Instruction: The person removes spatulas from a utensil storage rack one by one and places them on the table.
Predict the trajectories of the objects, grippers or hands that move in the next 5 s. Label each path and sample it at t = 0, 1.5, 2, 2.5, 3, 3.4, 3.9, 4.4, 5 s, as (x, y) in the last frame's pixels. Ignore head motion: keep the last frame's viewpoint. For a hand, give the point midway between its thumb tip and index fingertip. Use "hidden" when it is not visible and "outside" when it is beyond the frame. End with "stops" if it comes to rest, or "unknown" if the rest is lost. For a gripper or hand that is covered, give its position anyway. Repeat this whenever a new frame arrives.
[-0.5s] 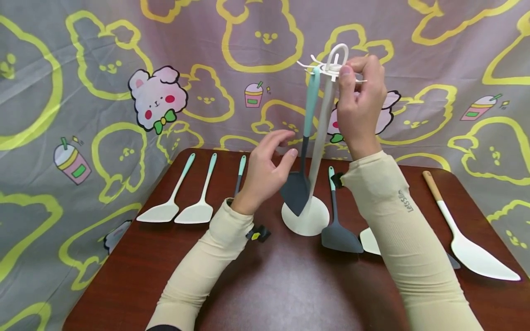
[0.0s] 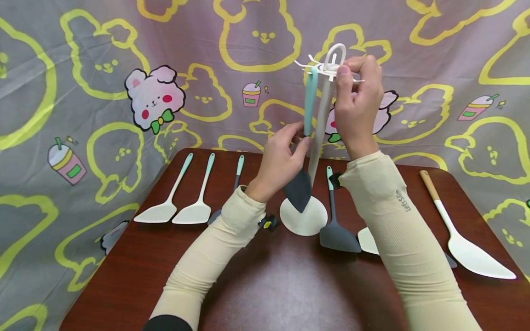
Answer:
dark gray spatula with mint handle: (305, 149) (295, 150) (293, 149) (287, 151) (268, 149) (265, 155) (270, 167) (269, 177) (267, 182)
left hand: (310, 135) (300, 136) (298, 136) (291, 135) (271, 132) (268, 138) (273, 150) (271, 162) (267, 169)

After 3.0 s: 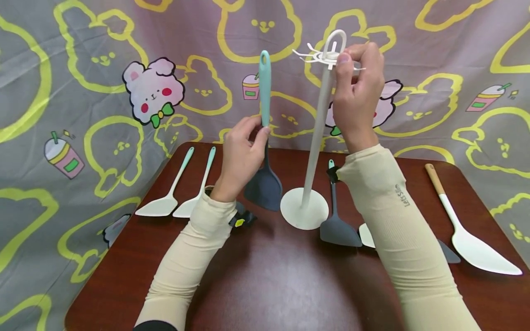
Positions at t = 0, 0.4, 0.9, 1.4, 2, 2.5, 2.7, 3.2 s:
dark gray spatula with mint handle: (266, 142) (264, 148) (270, 161) (269, 171) (268, 176) (269, 182) (267, 184) (267, 186)
left hand: (269, 125) (267, 131) (273, 143) (271, 156) (268, 163) (267, 175) (266, 178) (265, 179)

